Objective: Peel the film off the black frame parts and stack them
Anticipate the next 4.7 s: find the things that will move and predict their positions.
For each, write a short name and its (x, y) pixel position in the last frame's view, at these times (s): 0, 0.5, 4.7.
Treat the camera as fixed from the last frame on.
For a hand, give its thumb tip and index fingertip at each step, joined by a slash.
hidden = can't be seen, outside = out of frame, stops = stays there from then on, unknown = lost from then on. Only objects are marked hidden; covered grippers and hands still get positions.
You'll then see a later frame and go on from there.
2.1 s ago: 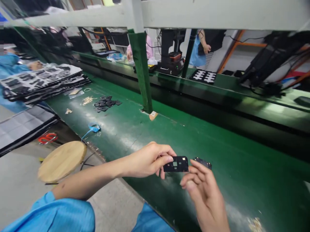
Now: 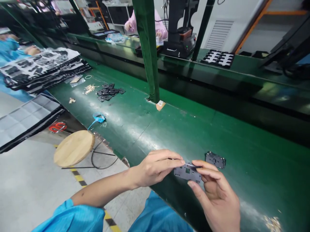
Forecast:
black plastic frame part: (188, 173) (188, 173) (123, 102)
left hand: (175, 165)/(186, 165) (177, 167)/(189, 167) (74, 95)/(71, 96)

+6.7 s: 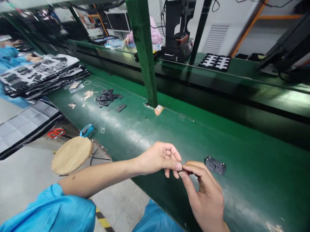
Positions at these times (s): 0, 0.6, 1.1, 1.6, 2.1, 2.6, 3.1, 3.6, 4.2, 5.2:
black plastic frame part: (121, 108) (121, 108) (123, 107) (125, 110) (177, 154) (206, 183) (213, 184) (213, 184) (211, 187) (221, 194)
tiny black and gold component: (182, 169) (187, 177) (204, 189) (205, 189) (207, 193) (210, 190) (213, 186) (209, 191) (213, 189) (207, 179)
left hand: (187, 169)/(180, 161) (188, 174)/(184, 172) (127, 111)/(124, 109) (127, 114)/(125, 113) (179, 146)/(175, 150) (209, 175)/(206, 178) (204, 174)/(206, 176) (211, 193)/(211, 191) (214, 190)/(223, 194) (211, 182)/(203, 179)
right hand: (184, 172)/(182, 170) (195, 182)/(189, 180) (209, 194)/(205, 193) (207, 192)/(204, 193) (210, 195)/(208, 194) (213, 192)/(210, 194) (213, 190)/(211, 196) (209, 190)/(207, 195) (210, 190)/(206, 193) (227, 205)/(221, 196)

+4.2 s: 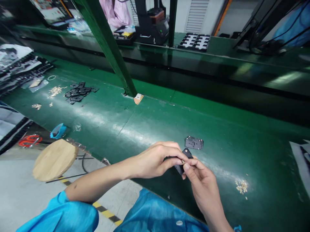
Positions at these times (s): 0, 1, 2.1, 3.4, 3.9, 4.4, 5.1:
black plastic frame part: (184, 160) (194, 165) (197, 169) (204, 169) (203, 167) (198, 167) (194, 168)
tiny black and gold component: (186, 162) (179, 154) (181, 163) (181, 170) (178, 167) (181, 163) (186, 165)
left hand: (184, 163)/(192, 164) (181, 156)/(177, 156) (179, 165)/(182, 167) (179, 168)/(183, 173) (178, 166)/(177, 168) (182, 162)/(179, 166) (185, 165)/(184, 167)
right hand: (184, 164)/(182, 167) (196, 173)/(192, 166) (192, 165)/(192, 155) (194, 172)/(190, 170) (196, 177)/(189, 178) (194, 171)/(198, 173) (189, 174)/(193, 179)

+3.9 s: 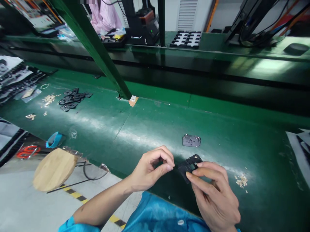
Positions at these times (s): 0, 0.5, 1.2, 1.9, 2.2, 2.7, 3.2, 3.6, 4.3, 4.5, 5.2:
black plastic frame part: (190, 167) (189, 166) (188, 168) (187, 167) (187, 167) (189, 171) (190, 172) (190, 172) (190, 171) (189, 171) (187, 173)
tiny black and gold component: (174, 167) (177, 162) (182, 163) (182, 163) (181, 163) (179, 167) (181, 169) (181, 168) (180, 167) hidden hidden
left hand: (174, 166)/(173, 168) (178, 161)/(176, 166) (181, 164)/(181, 166) (180, 163)/(180, 165) (178, 164)/(180, 164) (173, 175)/(179, 175) (174, 176)/(181, 176) (175, 174)/(181, 175) (173, 172)/(180, 173) (172, 172)/(179, 174) (177, 176)/(179, 170)
right hand: (193, 175)/(186, 177) (192, 169)/(194, 171) (187, 172)/(190, 177) (186, 173)/(189, 177) (187, 172)/(191, 175) (192, 169)/(188, 161) (192, 167)/(186, 159) (192, 168)/(186, 159) (191, 169)/(185, 158) (189, 169)/(183, 159) (189, 173)/(183, 162)

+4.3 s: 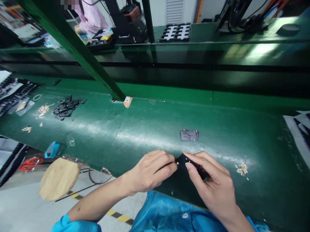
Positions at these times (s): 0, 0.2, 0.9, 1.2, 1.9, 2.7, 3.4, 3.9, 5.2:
black plastic frame part: (187, 166) (186, 166) (185, 168) (184, 168) (187, 168) (186, 169) (185, 170) (185, 172) (184, 184)
left hand: (171, 168)/(178, 169) (170, 169)/(177, 169) (175, 171)/(177, 166) (178, 165)/(173, 159) (181, 166)/(176, 168) (179, 164)/(175, 169) (180, 164)/(174, 168) (177, 164)/(172, 171) (174, 191)/(179, 184)
right hand: (188, 164)/(182, 153) (187, 164)/(180, 154) (187, 167)/(180, 157) (188, 169)/(181, 160) (185, 165)/(181, 170) (185, 166)/(182, 175) (185, 167)/(182, 176) (184, 170)/(179, 174) (193, 194)/(178, 189)

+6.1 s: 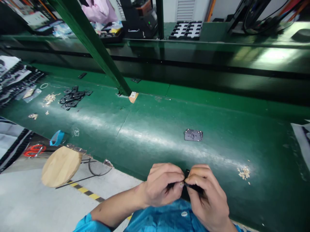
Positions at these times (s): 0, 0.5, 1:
black plastic frame part: (189, 185) (191, 176) (192, 178)
left hand: (182, 183)/(188, 180) (183, 173)/(185, 174) (186, 174)/(185, 173)
right hand: (190, 179)/(186, 183) (186, 171)/(186, 169) (189, 170)/(188, 170)

